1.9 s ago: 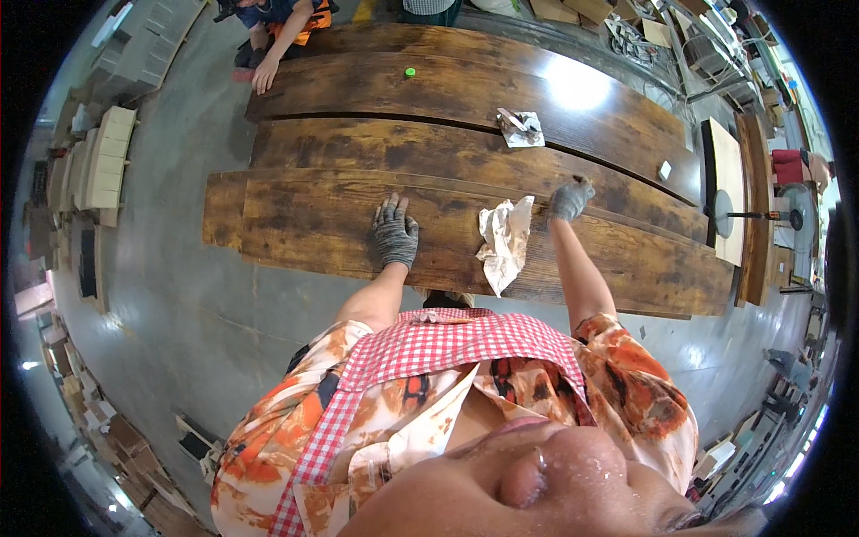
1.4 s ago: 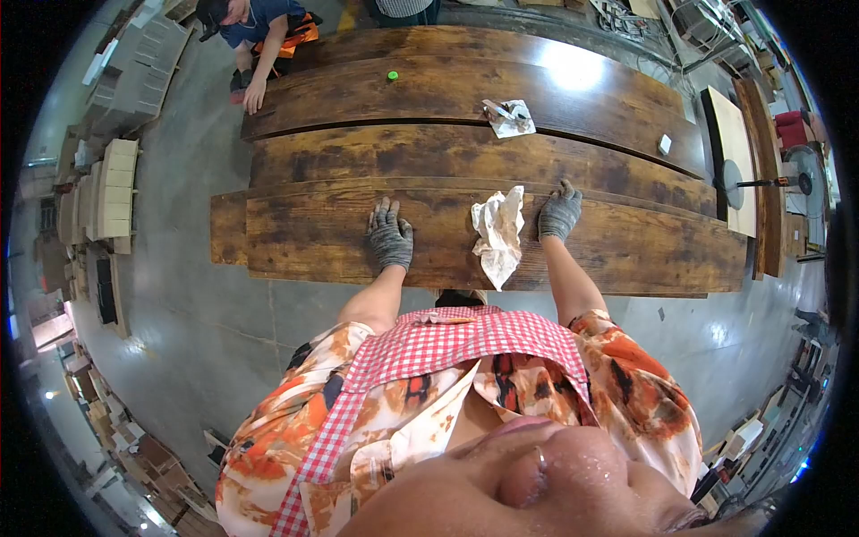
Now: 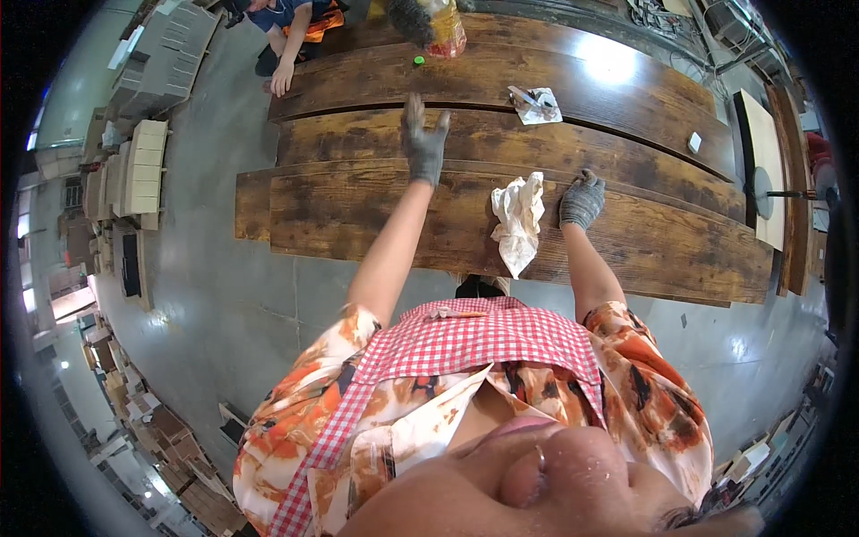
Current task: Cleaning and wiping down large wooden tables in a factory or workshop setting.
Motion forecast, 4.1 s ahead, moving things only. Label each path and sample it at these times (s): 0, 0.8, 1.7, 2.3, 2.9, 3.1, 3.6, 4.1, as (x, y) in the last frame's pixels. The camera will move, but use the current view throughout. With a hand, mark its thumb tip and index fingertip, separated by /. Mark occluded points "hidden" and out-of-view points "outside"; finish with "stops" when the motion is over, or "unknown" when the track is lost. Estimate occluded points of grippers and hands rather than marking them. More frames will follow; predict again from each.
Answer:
plastic bottle of amber liquid: (444, 30) (458, 125) (425, 198) (412, 204) stops
left hand: (446, 117)/(409, 93) (465, 122)/(444, 106) (445, 210)/(422, 199) (420, 209)/(412, 199) (431, 212)/(412, 199) (431, 216)/(411, 203) (434, 216)/(411, 200) (438, 210)/(419, 199)
right hand: (579, 182)/(584, 174) (575, 177)/(580, 169) (577, 181)/(580, 172) (567, 174)/(570, 164) stops

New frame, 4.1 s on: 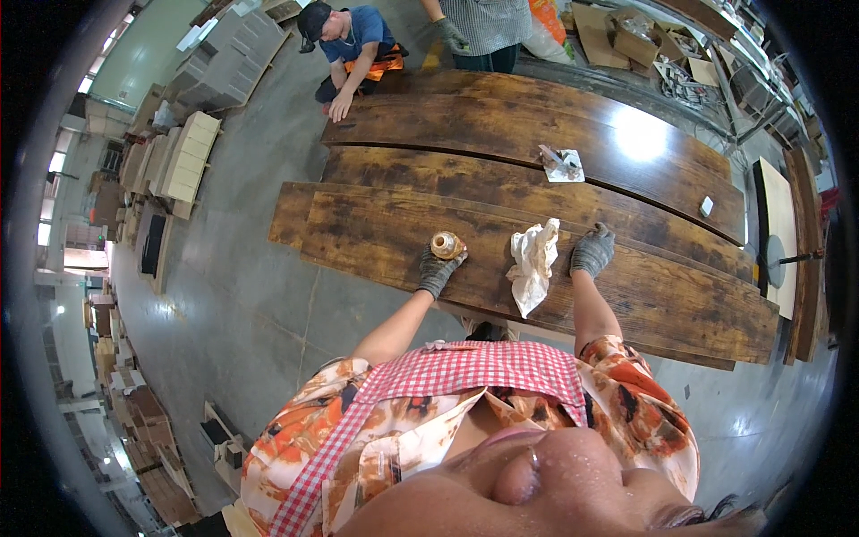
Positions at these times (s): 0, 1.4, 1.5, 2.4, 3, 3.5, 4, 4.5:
plastic bottle of amber liquid: (447, 247) (488, 209) (468, 173) hidden hidden hidden hidden hidden
left hand: (468, 254)/(451, 242) (490, 226)/(469, 206) (475, 198)/(475, 188) (440, 261)/(405, 232) (441, 259)/(406, 230) unknown

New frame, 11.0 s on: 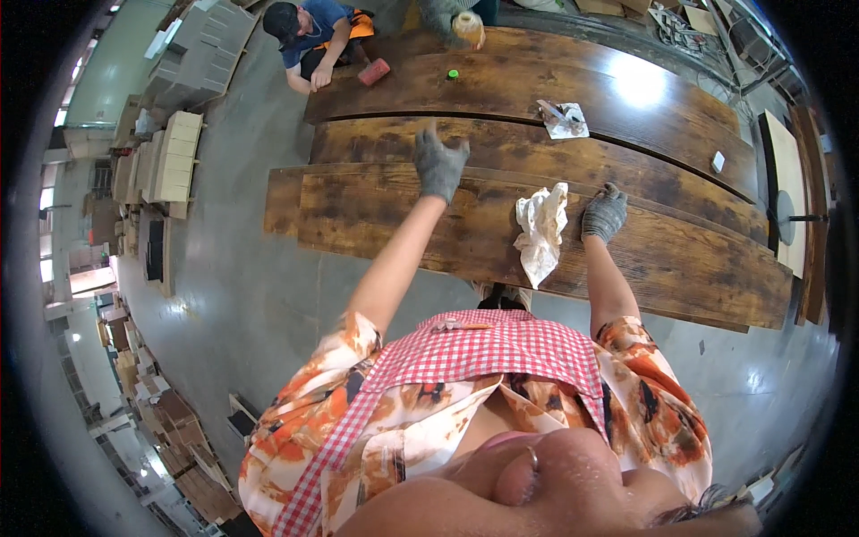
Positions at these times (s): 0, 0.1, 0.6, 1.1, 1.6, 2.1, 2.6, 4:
plastic bottle of amber liquid: (468, 30) (468, 30) (450, 136) (441, 184) (466, 193) (456, 198) (465, 193) (468, 205)
left hand: (467, 144)/(431, 121) (456, 99)/(410, 78) (477, 139)/(429, 130) (457, 187)/(440, 179) (488, 207)/(473, 194) (476, 203)/(464, 179) (488, 206)/(474, 175) (481, 213)/(463, 186)
right hand: (602, 195)/(607, 188) (602, 194)/(607, 187) (601, 191)/(605, 184) (591, 175)/(601, 168) (469, 181)/(458, 156) (452, 204)/(436, 172) (455, 188)/(463, 167) (460, 199)/(458, 190)

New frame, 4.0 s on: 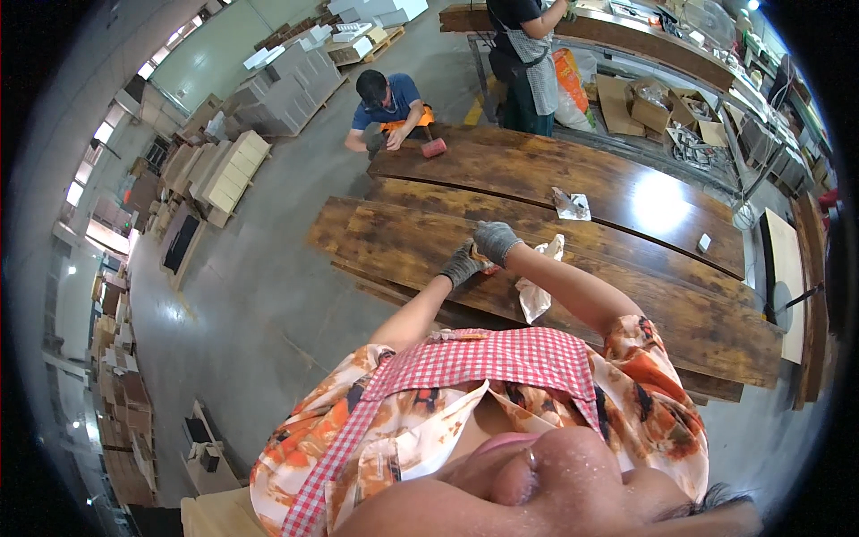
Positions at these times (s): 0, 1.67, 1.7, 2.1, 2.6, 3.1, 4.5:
plastic bottle of amber liquid: (485, 259) (516, 268) (514, 267) (500, 265) (491, 260) (482, 259) (481, 250)
left hand: (495, 266)/(484, 244) (527, 271)/(531, 255) (527, 273)/(532, 256) (514, 265)/(519, 261) (500, 239)/(505, 248) (497, 261)/(499, 249) (410, 290)/(414, 277)
right hand: (480, 248)/(480, 241) (506, 250)/(519, 252) (509, 249)/(521, 252) (499, 251)/(505, 253) (489, 255)/(497, 259) (481, 257)/(489, 254) (543, 375)/(549, 383)

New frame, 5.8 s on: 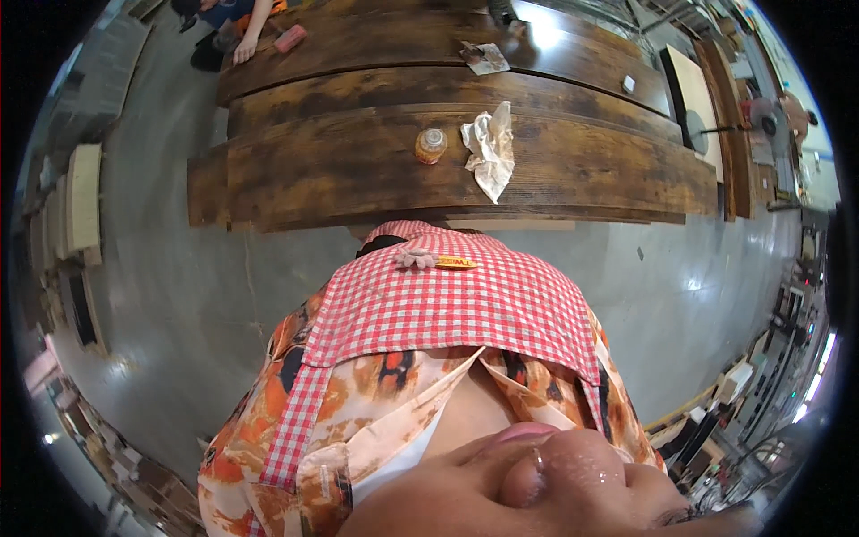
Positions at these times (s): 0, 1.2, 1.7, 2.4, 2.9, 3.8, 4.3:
left hand: (321, 288)/(312, 275) (324, 279)/(320, 264) (425, 220)/(424, 207) (374, 231)/(372, 230) (372, 214)/(366, 213) (361, 256)/(352, 253) (352, 204)/(340, 203)
right hand: (509, 371)/(507, 366) (512, 339)/(507, 333) unknown

